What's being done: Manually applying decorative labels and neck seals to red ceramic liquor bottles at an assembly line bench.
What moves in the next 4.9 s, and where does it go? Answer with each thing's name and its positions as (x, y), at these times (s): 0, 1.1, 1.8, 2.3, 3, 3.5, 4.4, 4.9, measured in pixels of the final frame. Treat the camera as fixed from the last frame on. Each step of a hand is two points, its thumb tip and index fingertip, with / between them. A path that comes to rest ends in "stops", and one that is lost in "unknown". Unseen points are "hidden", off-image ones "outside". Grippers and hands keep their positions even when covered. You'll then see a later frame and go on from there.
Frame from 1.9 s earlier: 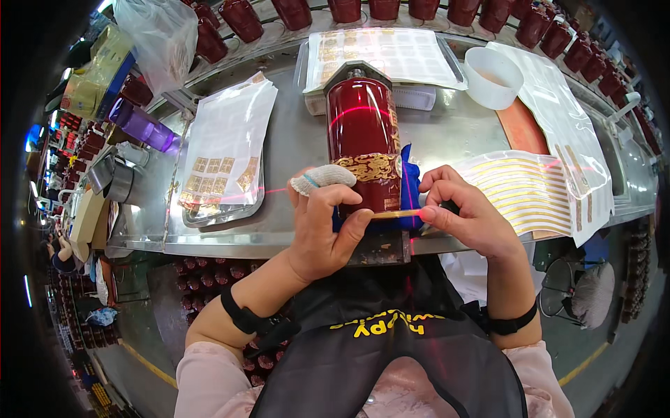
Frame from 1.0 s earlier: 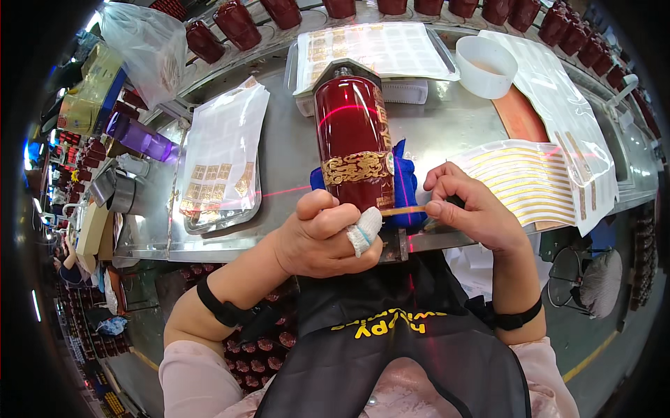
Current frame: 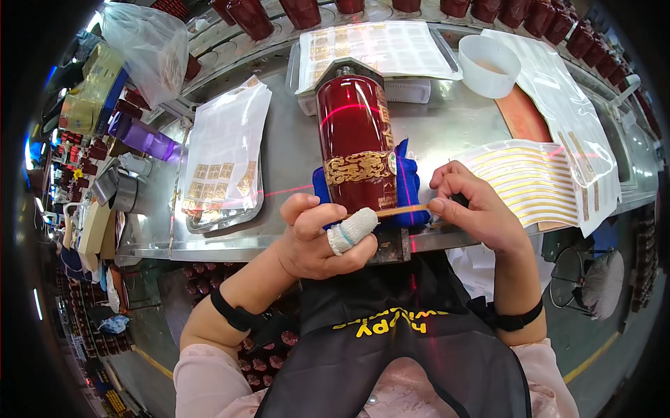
thin gold decal strip: (401, 210) (402, 210) (396, 210) (397, 210) (393, 211) (384, 212) (383, 212) (389, 211)
green plastic scraper: (459, 200) (457, 199) (452, 197) (447, 197) (445, 197) (438, 197) (428, 197) (430, 198)
right hand: (432, 207)/(446, 210) (429, 208)/(442, 208) (424, 211)/(439, 209) (419, 210)/(434, 210) (415, 214)/(431, 211) (409, 210)/(422, 209) (402, 211)/(414, 205) (404, 209)/(414, 206)

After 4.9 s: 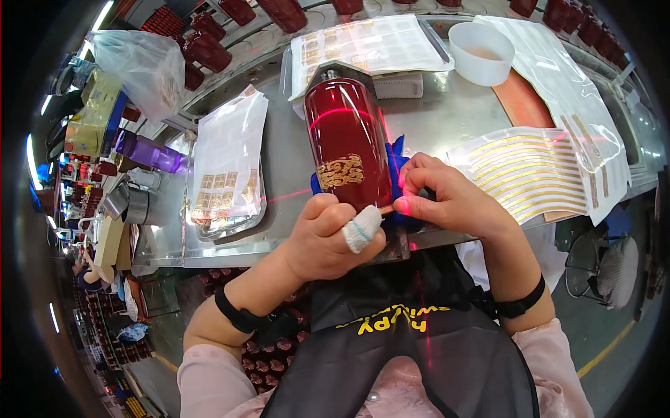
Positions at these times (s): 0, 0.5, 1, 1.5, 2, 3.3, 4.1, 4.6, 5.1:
thin gold decal strip: (385, 210) (384, 210) (381, 211) (375, 211) (375, 212) (369, 214) (370, 213) (339, 219) (369, 214)
green plastic scraper: (426, 194) (425, 193) (422, 194) (421, 194) (422, 197) (419, 225) (413, 228) stops
left hand: (362, 241)/(371, 236) (361, 238)/(370, 236) (358, 245)/(365, 239) (356, 245)/(367, 238) (353, 244)/(362, 240) (359, 217)/(329, 172) (360, 207)/(333, 166) (367, 207)/(335, 165) (359, 207)/(327, 165)
right hand: (399, 207)/(411, 203) (399, 209)/(411, 200) (396, 211)/(412, 201) (395, 210)/(412, 201) (396, 213)/(409, 205) (414, 209)/(413, 190) (406, 211)/(404, 195) stops

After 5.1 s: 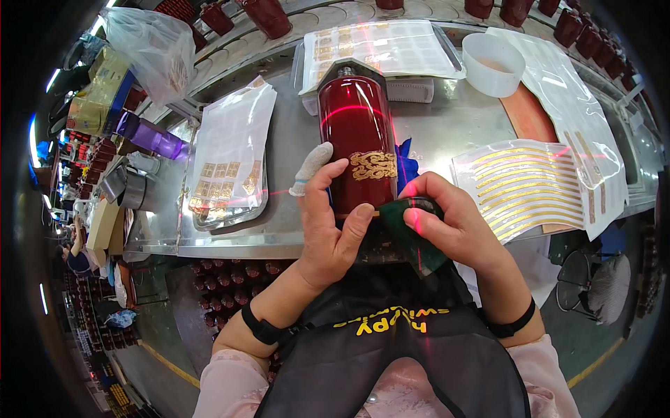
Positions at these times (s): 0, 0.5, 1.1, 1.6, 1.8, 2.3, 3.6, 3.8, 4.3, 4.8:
thin gold decal strip: (375, 213) (375, 213) (344, 217) (384, 212) (391, 211) (368, 214) (362, 216) (365, 216) (369, 216) hidden
green plastic scraper: (415, 233) (415, 231) (414, 232) (429, 221) (430, 222) (409, 213) (407, 213) (414, 213) (421, 196) (420, 197)
left hand: (365, 206)/(336, 162) (367, 210)/(332, 166) (369, 210)/(333, 166) (358, 235)/(370, 240) (371, 235)/(384, 238) (367, 214)/(349, 167) (373, 218)/(320, 156) (379, 219)/(314, 153) (369, 214)/(339, 164) (361, 221)/(381, 198)
right hand: (410, 215)/(408, 199) (412, 214)/(408, 200) (411, 215)/(407, 200) (428, 202)/(422, 193) (428, 200)/(424, 191) (400, 192)/(409, 178) (399, 204)/(410, 190) (408, 201)/(417, 190) (421, 171)/(419, 159) (418, 175)/(418, 166)

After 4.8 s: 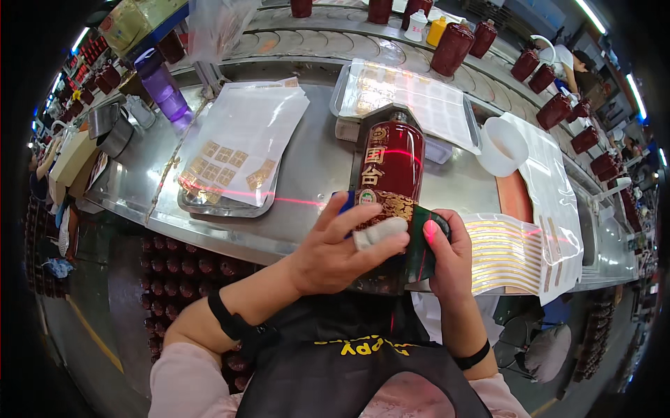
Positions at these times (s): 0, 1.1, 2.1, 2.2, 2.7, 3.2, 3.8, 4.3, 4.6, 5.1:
green plastic scraper: (423, 242) (444, 224) (437, 142) (436, 175) (408, 131) (434, 156) (460, 185) (441, 161) (416, 203) (413, 214)
left hand: (368, 250)/(399, 236) (373, 250)/(354, 175) (380, 277)/(379, 195) (394, 273)/(398, 187) (379, 262)/(358, 186) (359, 256)/(341, 192) (387, 189)/(398, 148) (378, 255)/(387, 188) (367, 249)/(355, 174) (380, 247)/(361, 172)
right hand: (428, 223)/(426, 216) (445, 212)/(453, 197) (433, 148)/(439, 134) (432, 166)/(436, 158) (413, 143)/(413, 131) (411, 246)/(411, 232) (456, 179)/(462, 173) (434, 167)/(441, 152) (414, 243)/(409, 220) (417, 237)/(420, 211)

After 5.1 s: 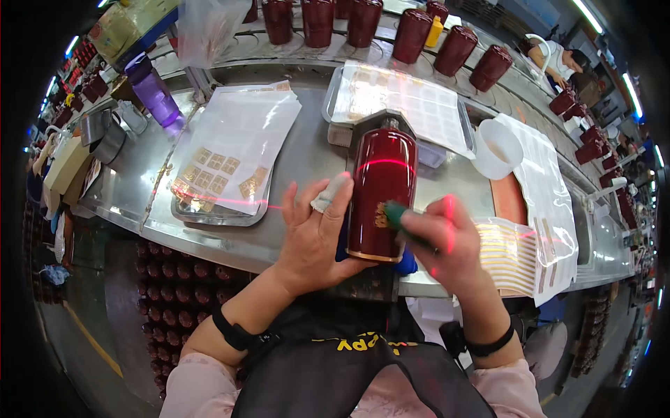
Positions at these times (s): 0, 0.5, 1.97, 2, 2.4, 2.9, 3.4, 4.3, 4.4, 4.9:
red ceramic liquor bottle: (381, 191) (382, 195) (372, 176) stops
thin gold decal strip: (374, 257) (374, 259) (359, 250) stops
green plastic scraper: (404, 224) (435, 235) (427, 212) (419, 204) (255, 175) (236, 163) (253, 191) (231, 166) (233, 158) (244, 153)
square gold character decal: hidden hidden (181, 184) (185, 179) (205, 186) (204, 174) (209, 173) (206, 180) (208, 174) (219, 170)
square gold character decal: hidden hidden hidden hidden (185, 182) (187, 170) (190, 172) (192, 181) (193, 175) (198, 173)
left hand: (372, 255)/(352, 182) (379, 263)/(353, 183) (170, 177)/(166, 176) (173, 178)/(171, 176) (190, 185)/(193, 179) (178, 166)/(187, 167) (181, 171)/(185, 167) (185, 180)/(185, 178) (185, 175)/(187, 173) (198, 169)/(202, 155)
right hand: (408, 246)/(411, 222) (429, 236)/(436, 220) (440, 206)/(422, 183) (425, 200)/(403, 182) (229, 193)/(231, 177) (214, 178)/(222, 168) (220, 171)/(226, 172) (214, 182)/(223, 176) (216, 177)/(225, 170) (225, 174)/(234, 168)

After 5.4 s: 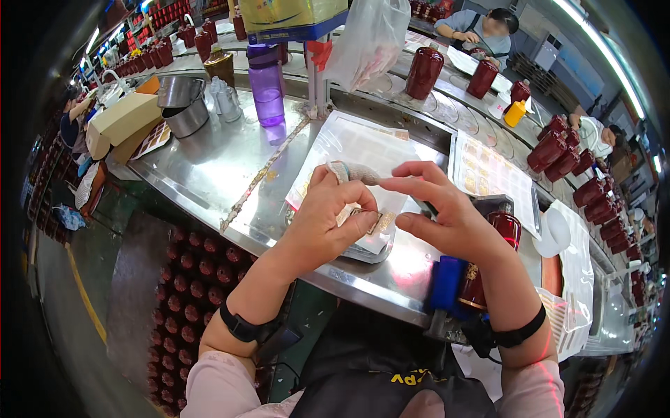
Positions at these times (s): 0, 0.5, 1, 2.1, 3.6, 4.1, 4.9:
red ceramic liquor bottle: (494, 251) (494, 251) (494, 251) (494, 251) (495, 266) stops
green plastic scraper: (427, 206) (424, 217) (478, 190) hidden (526, 261) (521, 266) (518, 268)
square gold character decal: (377, 223) (387, 232) (441, 194) hidden (499, 259) stops
square gold character decal: (359, 218) (369, 226) (382, 166) (378, 170) stops
left hand: (370, 222)/(367, 213) (376, 221)/(368, 214) (388, 160)/(388, 161) (431, 276)/(432, 236) (501, 250)/(477, 217) stops
right hand: (401, 224)/(386, 194) (398, 226)/(404, 221) (455, 192)/(457, 189) (537, 231)/(535, 230) (505, 273)/(514, 253) (498, 282)/(510, 255) (495, 287)/(507, 258)

